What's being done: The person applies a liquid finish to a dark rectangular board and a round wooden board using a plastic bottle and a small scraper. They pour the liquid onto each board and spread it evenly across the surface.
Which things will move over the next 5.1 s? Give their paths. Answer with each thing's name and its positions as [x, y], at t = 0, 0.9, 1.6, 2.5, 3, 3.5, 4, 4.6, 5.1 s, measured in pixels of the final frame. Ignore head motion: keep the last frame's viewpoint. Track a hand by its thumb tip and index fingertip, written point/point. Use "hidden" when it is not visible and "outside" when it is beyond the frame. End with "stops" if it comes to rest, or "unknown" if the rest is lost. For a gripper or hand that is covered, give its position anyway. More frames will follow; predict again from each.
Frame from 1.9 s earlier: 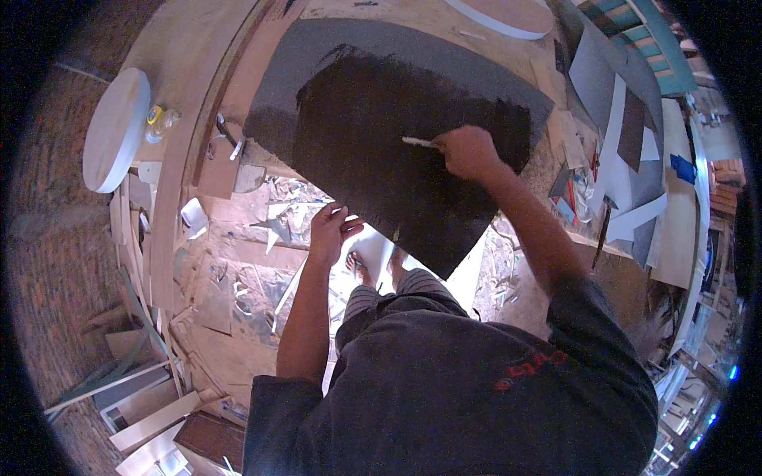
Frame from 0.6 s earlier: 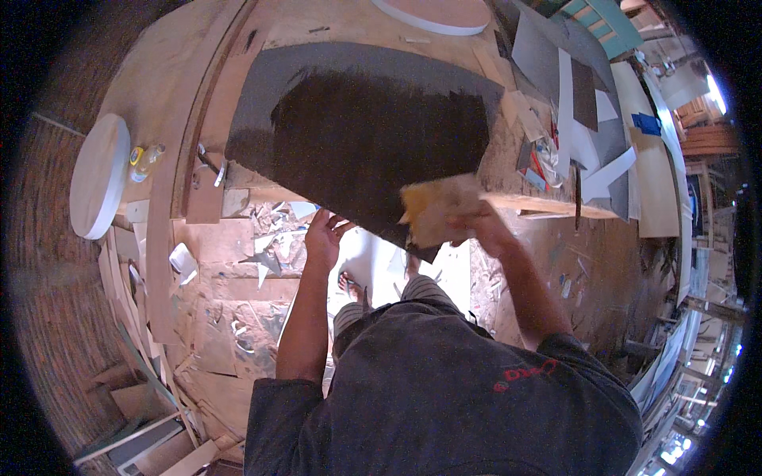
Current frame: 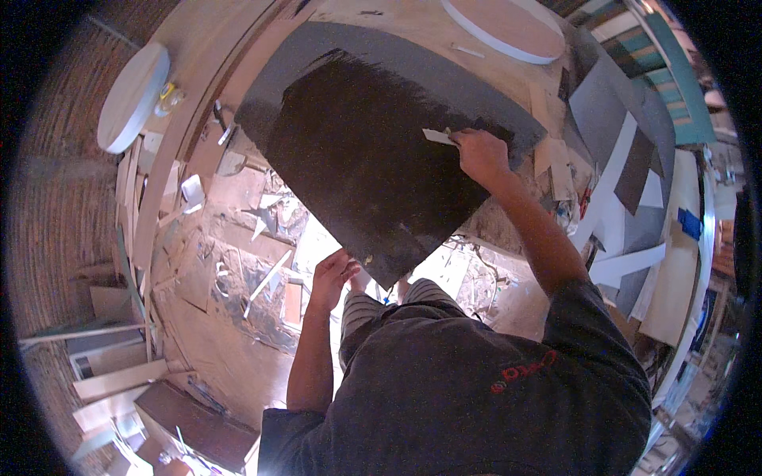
small flat scraper: [442, 138] [424, 173] [382, 260] [483, 142] [469, 135] [452, 219] [456, 235] [414, 244] [404, 268]
left hand: [344, 258]/[349, 250] [352, 249]/[359, 243] [357, 243]/[365, 240] [346, 249]/[350, 248] [346, 250]/[354, 247] [348, 248]/[353, 247] [345, 248]/[351, 246] [352, 242]/[359, 242] [355, 241]/[362, 241]
right hand: [464, 146]/[456, 137] [444, 191]/[441, 181] [404, 271]/[397, 260] [501, 157]/[499, 146] [490, 149]/[485, 141] [480, 226]/[467, 216] [480, 237]/[470, 230] [448, 254]/[436, 242] [431, 274]/[421, 266]

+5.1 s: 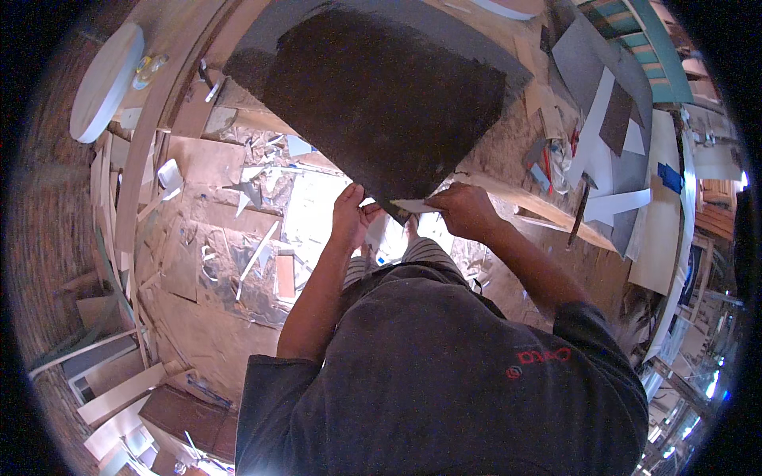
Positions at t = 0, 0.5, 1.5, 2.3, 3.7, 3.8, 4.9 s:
dark rectangular board: [379, 86] [380, 86] [364, 93] [362, 102] [340, 101] [341, 105] [369, 130]
small flat scraper: [414, 206] [486, 180] [496, 55] [513, 143] [480, 76] [477, 76] [502, 144]
left hand: [359, 185]/[367, 185] [356, 187]/[359, 185] [329, 199]/[317, 184] [277, 179]/[272, 161] [413, 219]/[407, 216] [410, 222]/[405, 217] [319, 278]/[311, 273]
right hand: [443, 209]/[431, 203] [502, 181]/[499, 178] [506, 58]/[498, 56] [524, 148]/[523, 139] [497, 85]/[486, 79] [492, 86]/[482, 79] [519, 151]/[507, 147]

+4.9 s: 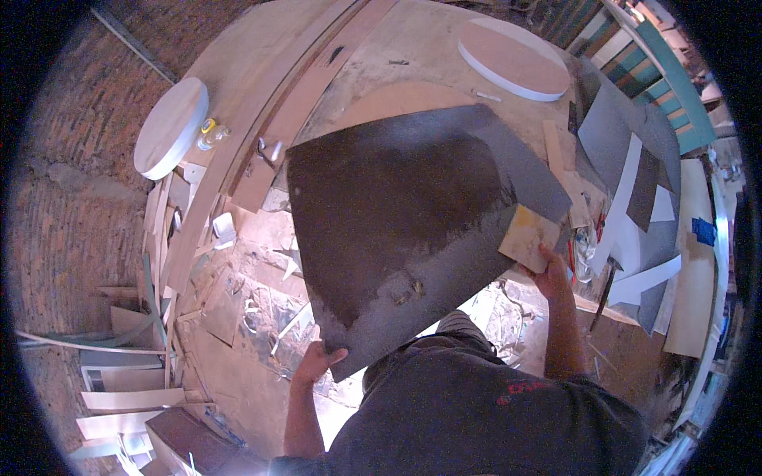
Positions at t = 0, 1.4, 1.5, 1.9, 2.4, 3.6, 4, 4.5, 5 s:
dark rectangular board: [411, 220] [437, 171] [440, 168] stops
small flat scraper: [529, 238] [448, 159] [433, 156] [449, 165] [486, 223] [588, 305] [586, 322] stops
clear plastic bottle of yellow liquid: [213, 137] [213, 137] [213, 137] [213, 137] [226, 144] [479, 129] [512, 118] stops
left hand: [349, 354]/[343, 347] [314, 222]/[311, 205] [315, 223]/[311, 202] [217, 169]/[215, 157] [217, 155]/[218, 132] [445, 99]/[476, 94] [505, 86]/[514, 90] [507, 88]/[525, 90] [513, 83]/[520, 86]
right hand: [544, 245]/[534, 240] [455, 168]/[462, 168] [441, 165]/[449, 164] [445, 172]/[453, 172] [486, 230]/[490, 236] [590, 312]/[591, 310] [586, 329]/[585, 328] stops

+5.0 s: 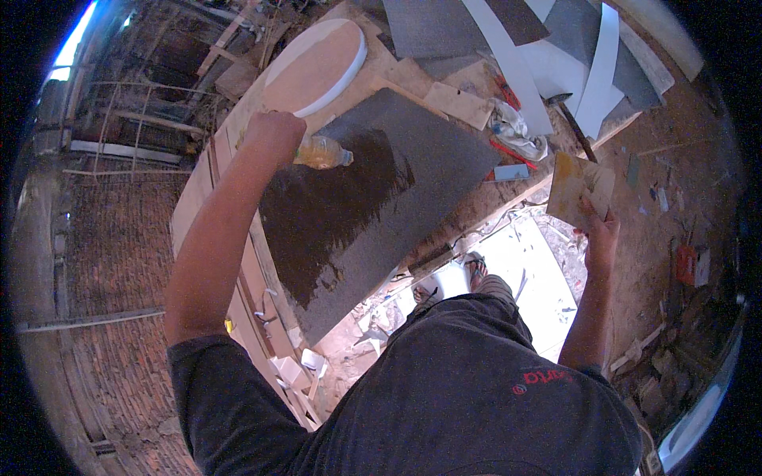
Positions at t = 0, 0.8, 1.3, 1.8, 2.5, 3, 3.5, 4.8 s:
small flat scraper: [580, 190] [577, 187] [574, 184] [572, 180] [444, 197] [342, 248] [375, 241] [410, 226]
clear plastic bottle of yellow liquid: [319, 152] [314, 161] [314, 167] [332, 171] [299, 240] [287, 268] [251, 275] [236, 326]
left hand: [279, 147]/[287, 137] [276, 164]/[284, 150] [279, 183]/[285, 157] [304, 189]/[308, 164] [284, 255]/[282, 234] [290, 290]/[292, 264] [266, 297]/[264, 272] [242, 335]/[232, 322]
right hand: [586, 201]/[585, 197] [583, 197]/[584, 191] [579, 192]/[581, 184] [578, 190]/[580, 184] [455, 216]/[452, 196] [366, 264]/[338, 244] [395, 256]/[373, 235] [433, 245]/[414, 225]

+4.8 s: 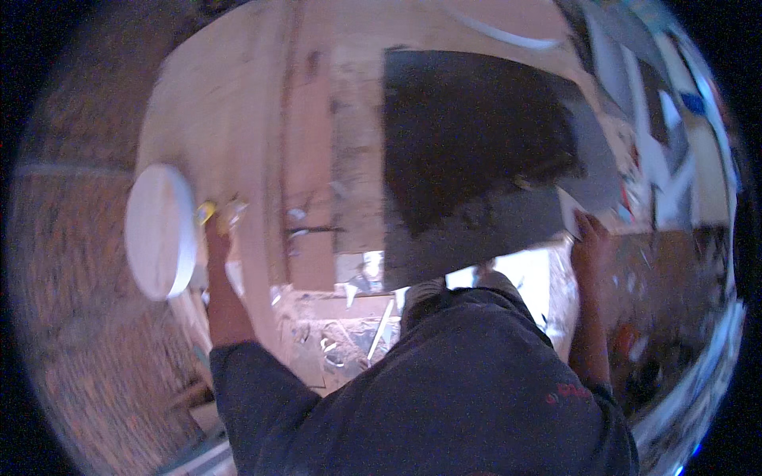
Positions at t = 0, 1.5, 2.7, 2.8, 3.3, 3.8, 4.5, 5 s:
small flat scraper: [573, 212] [562, 156] [579, 160] [576, 156] [565, 160] [562, 184] [548, 218] [556, 195]
left hand: [226, 228]/[220, 206] [512, 255]/[520, 234] [511, 253]/[519, 237] [511, 254]/[519, 238] [510, 258]/[518, 238] [511, 256]/[520, 237] [506, 257]/[511, 242] [503, 258]/[507, 242]
right hand: [585, 239]/[580, 214] [579, 167]/[566, 151] [595, 180]/[584, 165] [593, 168]/[581, 154] [584, 179]/[574, 169] [577, 201]/[569, 187] [572, 228]/[560, 218] [576, 213]/[567, 201]

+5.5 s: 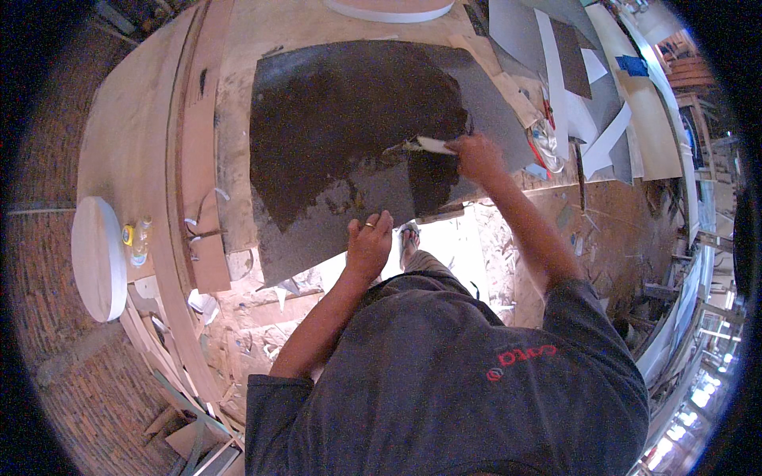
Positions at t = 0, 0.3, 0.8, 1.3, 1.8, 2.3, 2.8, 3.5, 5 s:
small flat scraper: [433, 145] [437, 201] [442, 211] [407, 142] [399, 175] [417, 189] [377, 166] [394, 246] [322, 202]
left hand: [384, 236]/[386, 220] [383, 235]/[386, 220] [384, 236]/[388, 218] [283, 257]/[255, 254] [279, 249]/[267, 249] [278, 250]/[272, 248] [282, 254]/[274, 248] [284, 251]/[277, 246] [281, 264]/[275, 251]
right hand: [463, 159]/[450, 149] [468, 204]/[452, 197] [466, 211]/[462, 204] [433, 148]/[421, 139] [431, 182]/[418, 176] [432, 199]/[436, 192] [412, 166]/[395, 156] [415, 236]/[407, 234] [346, 187]/[337, 184]

